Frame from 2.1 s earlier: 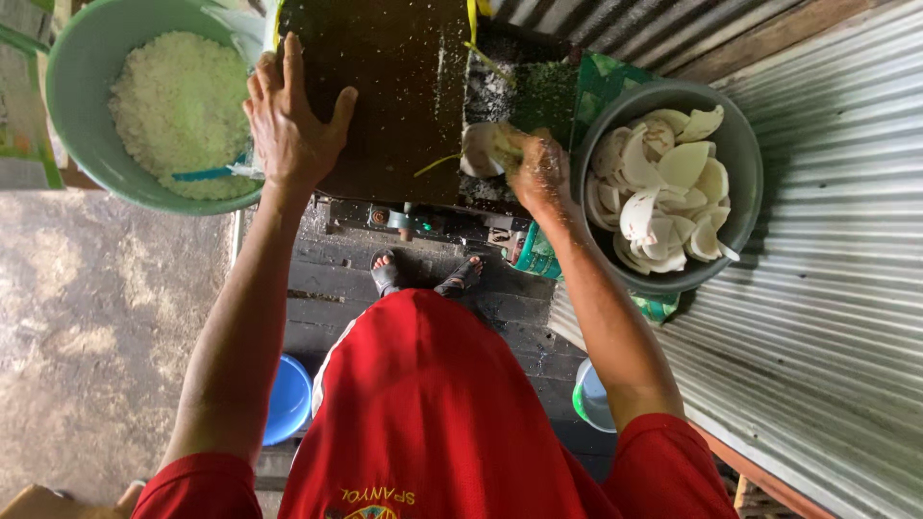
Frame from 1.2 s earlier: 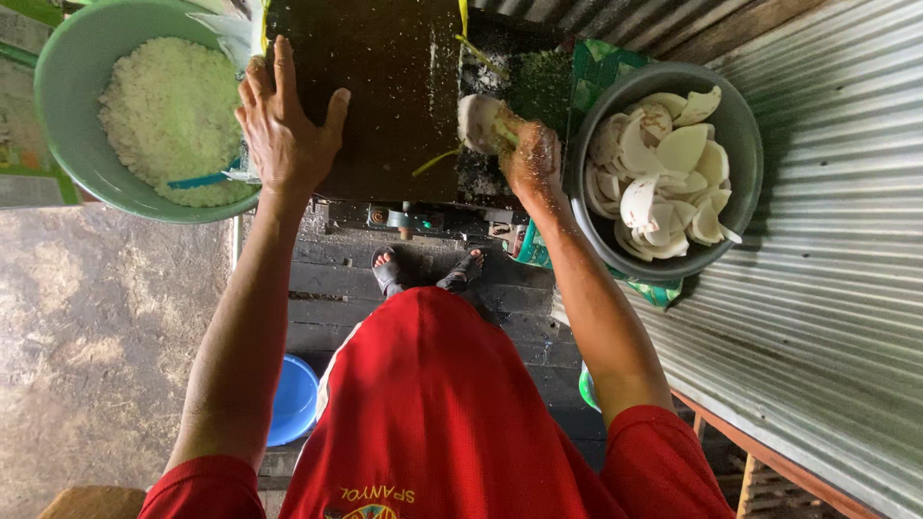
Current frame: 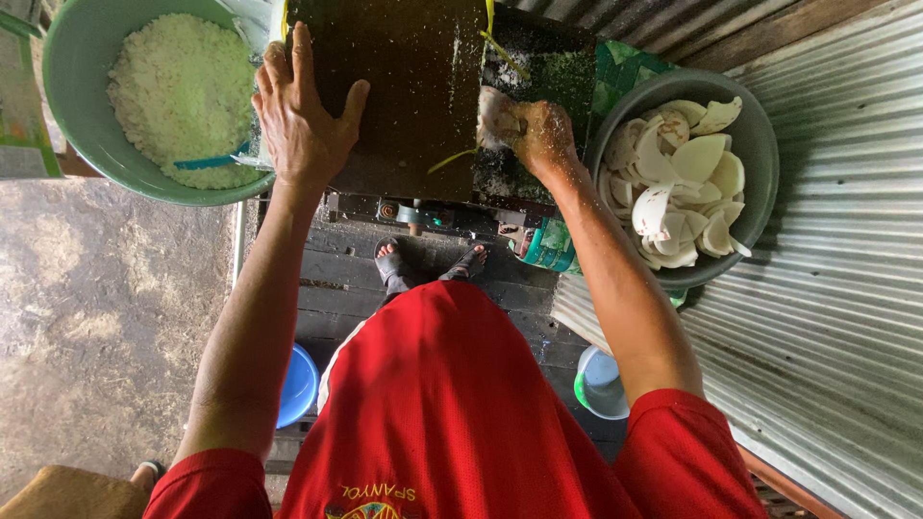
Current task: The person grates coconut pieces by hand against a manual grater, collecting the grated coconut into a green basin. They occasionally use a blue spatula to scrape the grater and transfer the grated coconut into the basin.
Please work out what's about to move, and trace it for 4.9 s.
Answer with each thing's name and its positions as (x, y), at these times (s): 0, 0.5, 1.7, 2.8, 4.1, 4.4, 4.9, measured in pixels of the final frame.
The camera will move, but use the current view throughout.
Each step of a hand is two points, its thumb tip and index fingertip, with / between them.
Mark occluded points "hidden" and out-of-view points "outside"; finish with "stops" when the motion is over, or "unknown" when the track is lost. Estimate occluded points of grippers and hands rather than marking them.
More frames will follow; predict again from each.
small white coconut piece: (495, 117) (494, 113) (493, 121) (489, 126) (478, 128) stops
left hand: (363, 86)/(294, 24) (365, 86)/(290, 25) (363, 88)/(292, 22) (364, 88)/(292, 26) (356, 91)/(286, 32) (347, 100)/(283, 32) (340, 107)/(281, 41)
right hand: (497, 134)/(501, 119) (498, 125)/(501, 113) (492, 115)/(494, 112) (504, 136)/(508, 124) (491, 124)/(487, 123) (500, 124)/(497, 113) (639, 220)/(666, 199)

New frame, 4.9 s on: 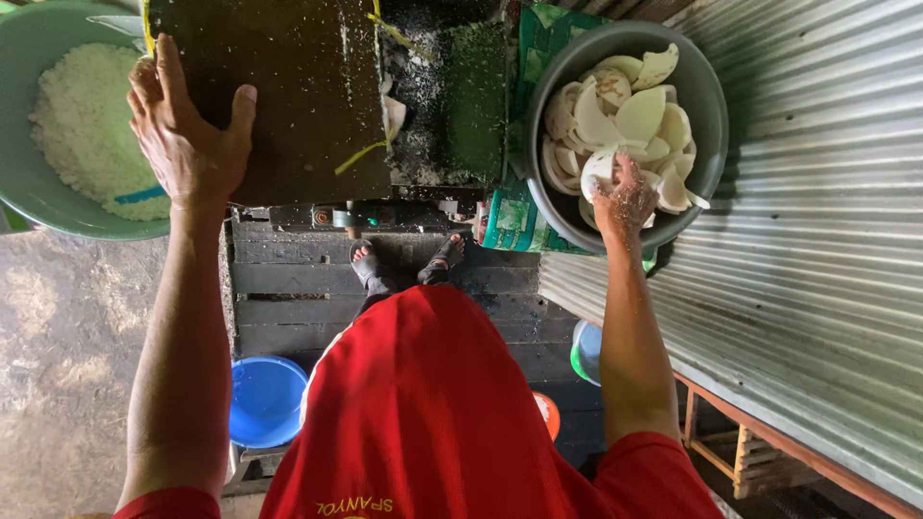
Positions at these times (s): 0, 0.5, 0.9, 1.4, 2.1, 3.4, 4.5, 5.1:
large curved white coconut piece: (603, 173) (646, 144) (508, 82) (457, 102) (444, 106) (420, 96) (427, 100) (423, 93)
left hand: (243, 108)/(158, 44) (242, 104)/(158, 41) (249, 94)/(157, 38) (256, 85)/(161, 31) (256, 89)/(162, 30) stops
right hand: (591, 183)/(615, 156) (682, 154)/(678, 130) (556, 97)/(555, 48) (485, 115)/(475, 74) (459, 117)/(451, 60) (440, 81)/(424, 55) (445, 109)/(440, 65) (453, 103)/(449, 60)

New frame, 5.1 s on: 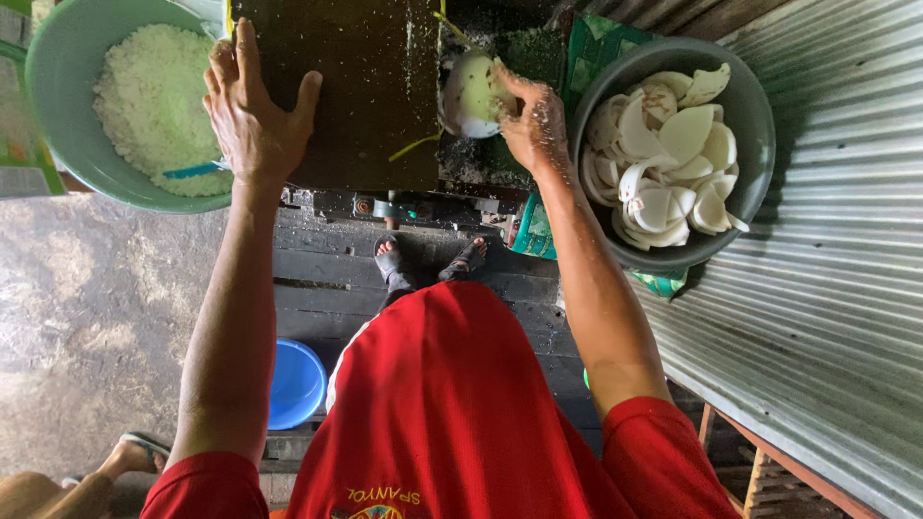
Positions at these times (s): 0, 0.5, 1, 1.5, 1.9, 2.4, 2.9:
large curved white coconut piece: (473, 95) (469, 96) (470, 113) (463, 106) (458, 105) (458, 115) (454, 112)
right hand: (500, 107)/(502, 64) (481, 103)/(487, 70) (485, 134)/(492, 90) (467, 113)/(483, 79) (464, 120)/(470, 77) (466, 134)/(470, 101) (460, 136)/(470, 122)

